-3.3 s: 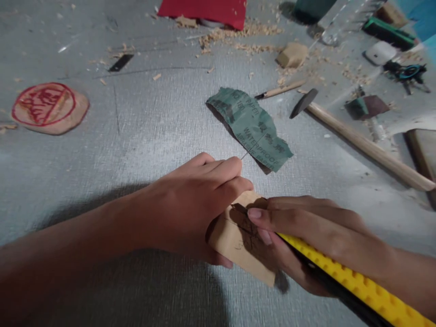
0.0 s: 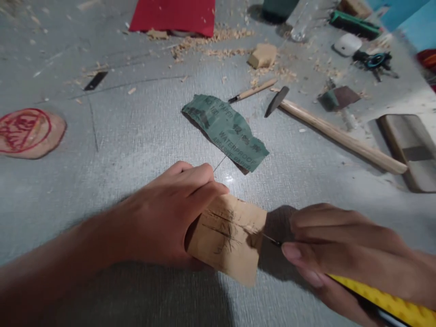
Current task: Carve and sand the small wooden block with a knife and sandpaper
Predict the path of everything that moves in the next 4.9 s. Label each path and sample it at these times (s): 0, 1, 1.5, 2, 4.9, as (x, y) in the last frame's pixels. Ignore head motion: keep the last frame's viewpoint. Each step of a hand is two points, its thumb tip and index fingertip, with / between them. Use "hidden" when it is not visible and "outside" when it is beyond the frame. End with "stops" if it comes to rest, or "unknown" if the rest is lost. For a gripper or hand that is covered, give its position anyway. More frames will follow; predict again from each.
yellow and black utility knife: hidden (348, 324) (354, 312) hidden (347, 311)
left hand: (213, 250)/(227, 202) (212, 261)/(225, 201) (215, 253)/(226, 202) (211, 259)/(221, 205) (209, 256)/(222, 205)

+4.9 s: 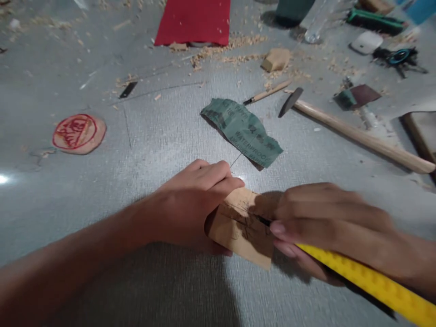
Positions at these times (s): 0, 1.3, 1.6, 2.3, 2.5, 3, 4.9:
yellow and black utility knife: (358, 277) (427, 163) (387, 234) (413, 252) (422, 259) (347, 258) (332, 272)
left hand: (228, 244)/(239, 198) (227, 246)/(250, 193) (226, 252)/(243, 200) (231, 253)/(241, 198) (230, 252)/(241, 198) (232, 253)/(245, 195) (231, 249)/(242, 196)
right hand: (269, 225)/(270, 236) (307, 154)/(303, 159) (265, 211)/(262, 210) unknown

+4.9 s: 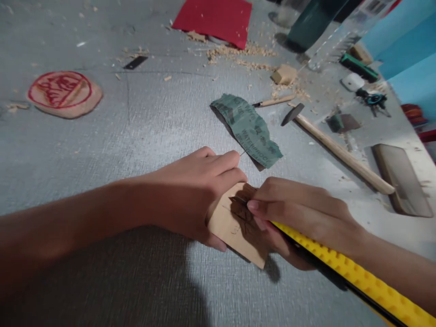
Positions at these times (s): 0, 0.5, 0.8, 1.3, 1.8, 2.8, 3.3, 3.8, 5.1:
small wooden block with sketched design: (240, 224) (239, 226) (242, 226) (240, 223) (240, 224) (237, 223) (237, 222) (245, 208) hidden
yellow and black utility knife: (337, 266) (353, 256) (362, 250) (364, 265) (336, 249) (341, 261) (382, 270) hidden hidden
left hand: (224, 245)/(242, 192) (224, 247)/(242, 190) (222, 247)/(243, 192) (223, 245)/(245, 191) (224, 244)/(243, 191) (223, 241)/(242, 194) (223, 235)/(238, 193) (234, 245)/(250, 174) unknown

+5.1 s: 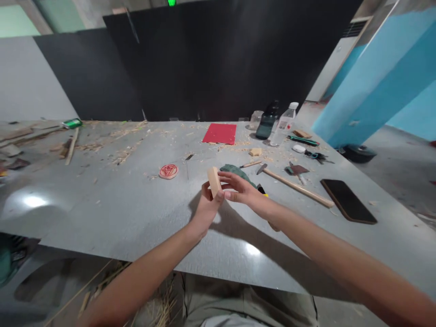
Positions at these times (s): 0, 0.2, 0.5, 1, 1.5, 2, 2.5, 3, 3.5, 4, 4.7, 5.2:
small wooden block with sketched design: (215, 183) (205, 182) (203, 176) (227, 178) (274, 181) (245, 201) (247, 210) (237, 199) (239, 194) (244, 208) (238, 204) (241, 208)
yellow and black utility knife: (263, 193) (263, 193) (263, 193) (263, 193) (263, 193) (263, 193) (288, 207) (297, 177) (298, 184) (280, 206) (288, 202) (277, 216)
left hand: (226, 190)/(218, 181) (222, 191)/(209, 176) (186, 200)/(160, 177) (185, 207)/(170, 187) (258, 177)/(252, 170) (243, 198)/(239, 194) (243, 206)/(235, 195) (233, 194)/(227, 189) (234, 196)/(232, 191) (239, 192)/(244, 199) (237, 189)/(240, 197) (237, 190)/(242, 202)
right hand: (223, 191)/(217, 175) (205, 181)/(205, 168) (203, 181)/(204, 171) unknown

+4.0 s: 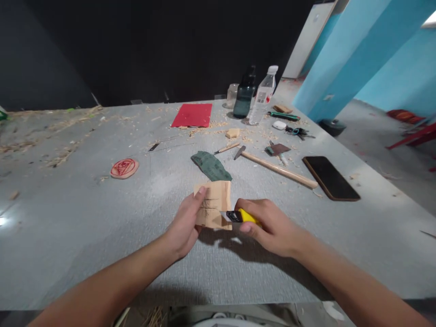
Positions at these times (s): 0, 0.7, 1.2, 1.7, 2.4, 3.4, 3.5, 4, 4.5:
small wooden block with sketched design: (214, 205) (207, 200) (210, 206) (212, 211) (215, 215) (202, 190) (204, 193) (207, 197) (207, 193)
yellow and black utility knife: (245, 216) (257, 210) (244, 228) (252, 230) (246, 233) (278, 198) (281, 204) hidden hidden
left hand: (205, 185)/(215, 192) (203, 181)/(210, 190) (202, 183)/(212, 197) (210, 185)/(216, 203) (211, 185)/(215, 208) (196, 172)/(201, 181) (199, 174)/(203, 184) (194, 174)/(205, 182) (198, 176)/(203, 180)
right hand: (234, 226)/(244, 225) (241, 213)/(251, 217) (233, 238)/(242, 238) (238, 240)/(249, 235) (236, 247)/(243, 240) (235, 191)/(245, 199) (239, 193)/(249, 200) (233, 181)/(246, 189) (244, 174)/(246, 179)

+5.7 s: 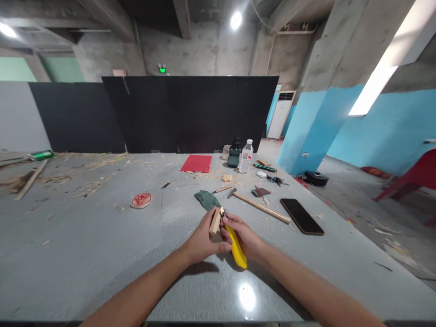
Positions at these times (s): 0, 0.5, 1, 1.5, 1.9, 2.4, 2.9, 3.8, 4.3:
small wooden block with sketched design: (216, 223) (217, 225) (214, 226) (213, 223) (210, 223) (213, 232) (210, 227) (213, 237) (220, 256)
yellow and black utility knife: (234, 243) (244, 250) (240, 251) (239, 239) (247, 231) (240, 254) (236, 247) (240, 251) (250, 219)
left hand: (227, 244)/(217, 209) (228, 248)/(224, 211) (214, 238)/(222, 216) (213, 233)/(215, 209) (210, 235)/(214, 208) (212, 240)/(219, 211) (210, 236)/(212, 211) (209, 246)/(219, 214) (219, 256)/(226, 227)
right hand: (221, 217)/(222, 224) (222, 231)/(229, 242) (221, 234)/(227, 246) (220, 221)/(226, 231) (234, 207)/(239, 217) (221, 242)/(230, 254) (219, 233)/(226, 244) (223, 236)/(229, 249) (236, 198)/(240, 207)

